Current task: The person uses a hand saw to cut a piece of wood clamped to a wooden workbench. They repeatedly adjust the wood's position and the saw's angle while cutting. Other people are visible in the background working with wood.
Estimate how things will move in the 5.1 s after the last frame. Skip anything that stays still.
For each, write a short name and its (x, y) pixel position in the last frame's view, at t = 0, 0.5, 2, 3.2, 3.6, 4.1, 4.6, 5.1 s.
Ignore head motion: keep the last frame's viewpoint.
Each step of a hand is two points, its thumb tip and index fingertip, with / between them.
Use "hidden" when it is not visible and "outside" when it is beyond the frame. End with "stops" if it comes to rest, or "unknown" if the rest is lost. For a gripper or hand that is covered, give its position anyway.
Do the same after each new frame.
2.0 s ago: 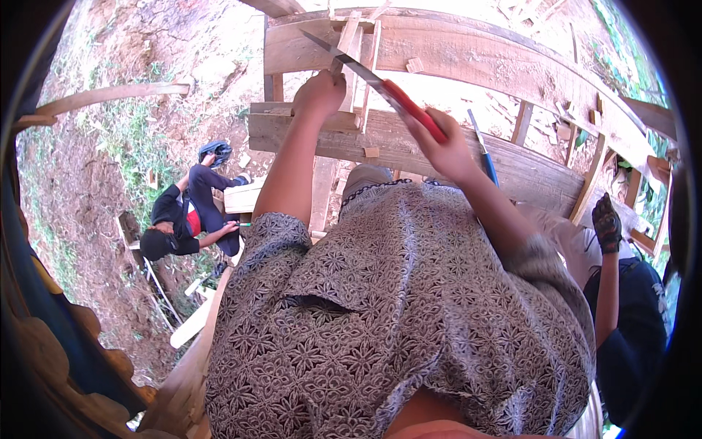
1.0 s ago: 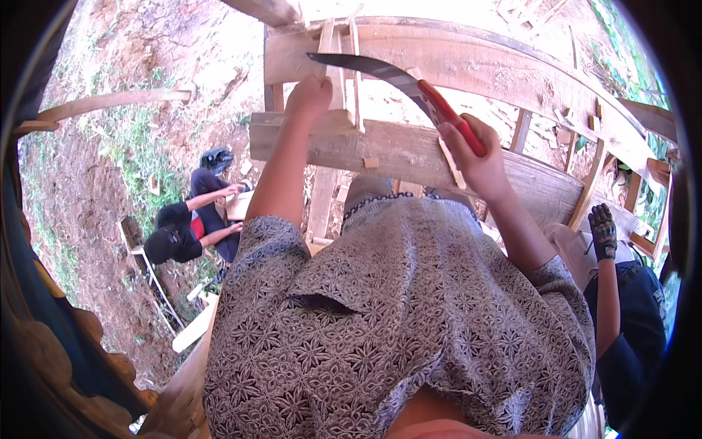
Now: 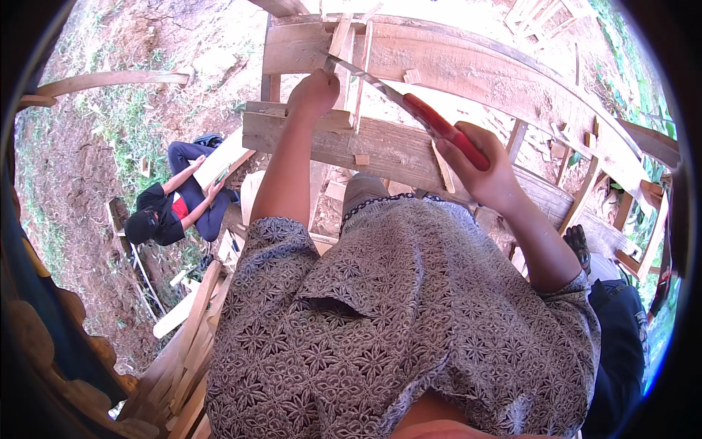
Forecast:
hand saw with red handle: (408, 102) (374, 82) (341, 66) (326, 61) (396, 107) (504, 158) (499, 156) (447, 197)
small wooden frame of joined slats: (338, 72) (324, 70) (335, 77) (328, 77) (337, 83) (341, 81) (341, 81) (349, 85)
left hand: (331, 77)/(321, 83) (320, 69)/(312, 77) (329, 78)/(323, 87) (319, 69)/(316, 78) (326, 80)/(312, 83) (273, 92)/(233, 86) (324, 78)/(312, 55) (364, 58)/(389, 56)
right hand: (439, 141)/(452, 152) (411, 119)/(423, 129) (364, 95)/(377, 105) (354, 80)/(362, 95) (438, 134)/(443, 149) (528, 202)/(522, 212) (510, 200)/(508, 209) (441, 249)/(436, 252)

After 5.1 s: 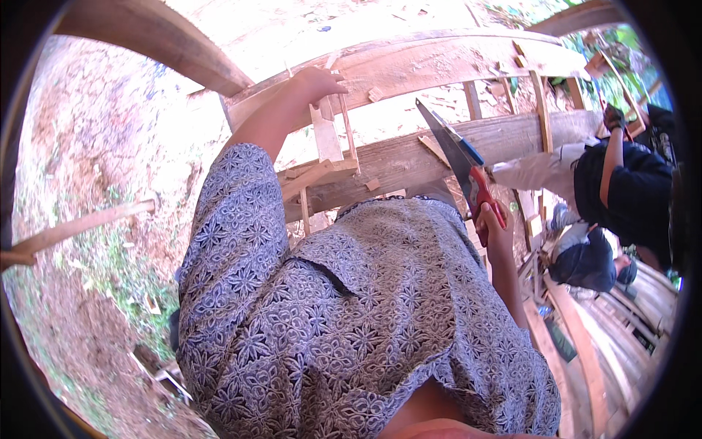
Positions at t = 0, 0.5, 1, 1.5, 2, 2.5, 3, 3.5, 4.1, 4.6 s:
hand saw with red handle: (463, 166) (458, 198) (458, 197) (458, 195) (476, 179) (482, 125) (499, 125) (501, 136) (447, 137) (323, 128)
small wooden frame of joined slats: (327, 130) (339, 136) (343, 134) (342, 125) (335, 130) (322, 130) (318, 129) (308, 131) (311, 140) (304, 128)
left hand: (327, 100)/(345, 89) (360, 91)/(355, 87) (366, 92)/(345, 76) (360, 65)/(337, 67) (365, 77)/(341, 56) (351, 151)/(341, 162) (297, 172)/(304, 178) (294, 185)/(304, 185) (286, 187)/(287, 185) (304, 145)/(301, 154)
right hand: (484, 204)/(481, 211) (471, 236)/(468, 247) (475, 235)/(473, 245) (479, 233)/(479, 246) (509, 214)/(509, 226) (520, 147)/(520, 155) (533, 149)/(531, 156) (534, 160)/(531, 165) (505, 168)/(499, 168) (365, 137)/(379, 136)

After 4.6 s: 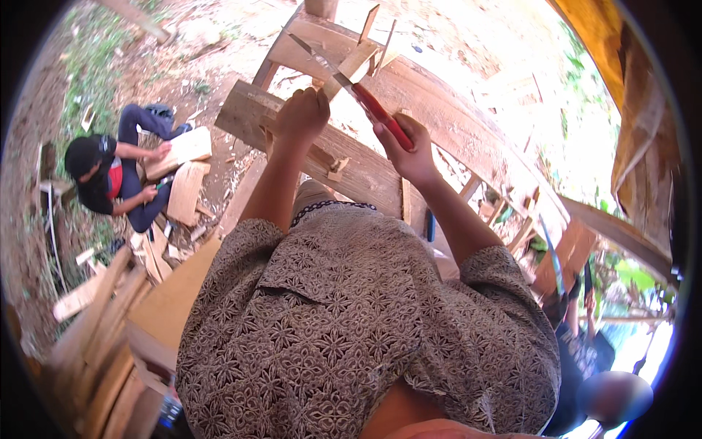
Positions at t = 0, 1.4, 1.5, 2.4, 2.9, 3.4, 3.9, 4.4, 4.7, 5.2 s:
hand saw with red handle: (353, 90) (332, 68) (344, 81) (356, 95) (357, 95) (394, 142) (338, 80) (363, 111) (412, 157) (350, 88)
left hand: (322, 93)/(311, 99) (311, 86)/(308, 97) (308, 83)/(305, 96) (312, 89)/(308, 99) (337, 104)/(318, 105) (327, 97)/(308, 98) (338, 99)/(320, 102) (328, 95)/(306, 95) stops
right hand: (375, 126)/(384, 139) (343, 87)/(352, 98) (363, 109)/(371, 117) (374, 128)/(383, 136) (369, 123)/(375, 126) (420, 184)/(424, 191) (351, 100)/(356, 108) (377, 150)/(387, 158) (435, 196)/(447, 208) (367, 109)/(378, 123)

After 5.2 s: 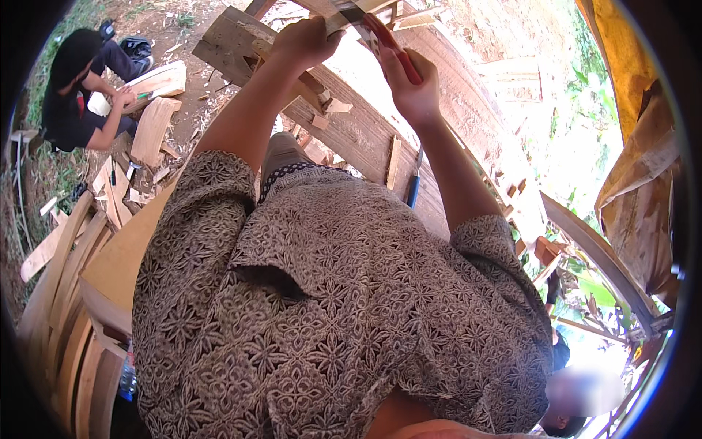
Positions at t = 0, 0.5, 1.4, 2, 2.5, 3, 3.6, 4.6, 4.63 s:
hand saw with red handle: (367, 26) (425, 113) (411, 96) (363, 21) (418, 84) (366, 21) (413, 57) (418, 52) (402, 42)
right hand: (382, 54)/(389, 72) (446, 157)/(451, 173) (425, 141)/(428, 153) (377, 43)/(378, 47) (446, 131)/(444, 133) (387, 34)/(391, 48) (437, 81)/(435, 90) (448, 81)/(444, 78) (439, 68)/(433, 60)

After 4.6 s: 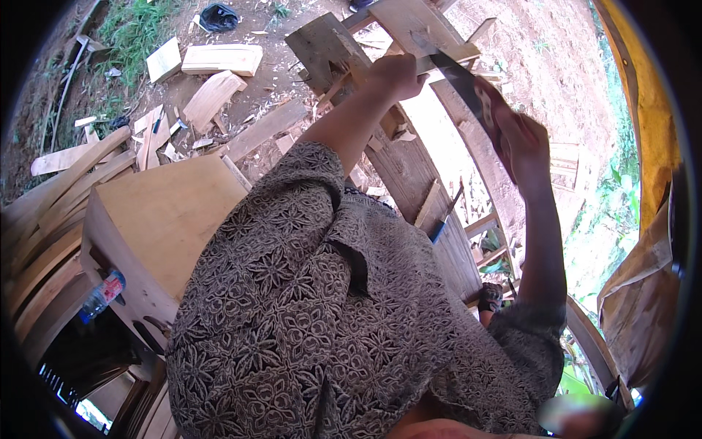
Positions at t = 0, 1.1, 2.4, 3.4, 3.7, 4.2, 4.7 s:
hand saw with red handle: (469, 90) (455, 63) (456, 110) (457, 128) (463, 126) (470, 107) (471, 114)
left hand: (424, 75)/(404, 66) (425, 72)/(406, 64) (425, 73)/(404, 64) (425, 72)/(402, 58) (415, 68)/(393, 58) (414, 78)/(392, 66) (416, 71)/(400, 73)
right hand: (493, 120)/(491, 112) (467, 94)/(467, 108) (462, 166)/(462, 164) (463, 182)/(464, 183) (472, 180)/(468, 179) (484, 151)/(478, 157) (481, 160)/(475, 170)

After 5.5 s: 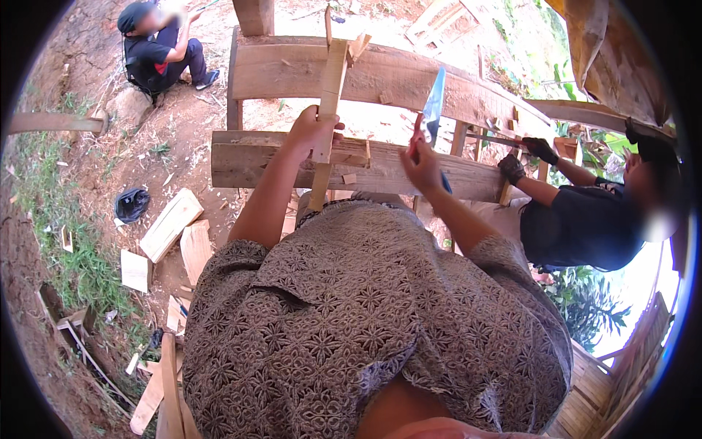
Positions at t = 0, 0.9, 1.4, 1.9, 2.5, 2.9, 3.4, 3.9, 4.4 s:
hand saw with red handle: (431, 114) (412, 112) (412, 112) (412, 112) (412, 112) (412, 112) (412, 112) (416, 120) (429, 129)
small wooden frame of joined slats: (329, 105) (328, 105) (324, 103) (327, 103) (330, 102) (322, 107) (314, 107) stops
left hand: (337, 116)/(334, 117) (340, 102)/(339, 107) (338, 109)/(334, 112) (337, 113)/(333, 115) (339, 110)/(335, 112) (328, 70)/(337, 94) (329, 82)/(329, 95) (320, 126)/(297, 100) (319, 121)/(302, 114)
right hand: (404, 148)/(414, 145) (328, 86)/(327, 86) (317, 93)/(317, 90) (318, 93)/(318, 89) (322, 85)/(318, 91) (345, 72)/(314, 85) (333, 71)/(319, 86) (368, 157)/(377, 146) (392, 166)/(398, 152)

